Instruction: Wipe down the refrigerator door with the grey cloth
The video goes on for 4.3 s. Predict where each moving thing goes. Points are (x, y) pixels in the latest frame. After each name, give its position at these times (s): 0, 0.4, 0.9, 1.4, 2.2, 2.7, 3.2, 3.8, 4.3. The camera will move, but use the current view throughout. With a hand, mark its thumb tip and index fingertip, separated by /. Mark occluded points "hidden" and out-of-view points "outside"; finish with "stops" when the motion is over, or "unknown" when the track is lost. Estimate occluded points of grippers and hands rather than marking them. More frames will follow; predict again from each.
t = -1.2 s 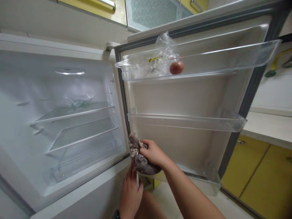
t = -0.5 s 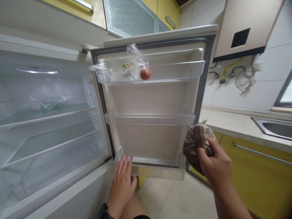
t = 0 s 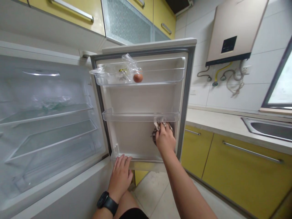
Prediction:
grey patterned cloth: (162, 131) (163, 134) (143, 130) (129, 138) (181, 144) (168, 126) (216, 117) (210, 61) (190, 152)
white refrigerator door: (142, 106) (142, 106) (146, 106) (148, 107) (150, 110) (145, 108) (140, 114) (139, 114) (138, 112)
left hand: (128, 169)/(132, 158) (128, 169)/(132, 158) (128, 170)/(133, 160) (123, 175)/(127, 163) (121, 171)/(126, 163) (125, 172)/(130, 161) (125, 175)/(128, 160) (146, 191)/(158, 174) (149, 189)/(159, 173)
right hand: (160, 132)/(160, 124) (166, 135)/(168, 127) (137, 131)/(135, 123) (117, 145)/(117, 144) (180, 150)/(184, 141) (162, 132)/(160, 121) (212, 122)/(214, 109) (206, 62)/(202, 54) (192, 161)/(185, 153)

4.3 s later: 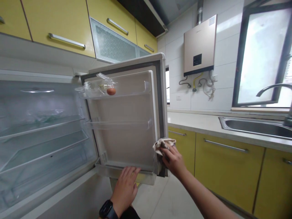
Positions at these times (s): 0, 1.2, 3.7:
grey patterned cloth: (164, 148) (171, 124) outside
white refrigerator door: (123, 119) (125, 122) outside
left hand: (132, 185)/(141, 170) (121, 205)/(124, 191) unknown
right hand: (165, 155)/(160, 149) (172, 119)/(172, 112) outside

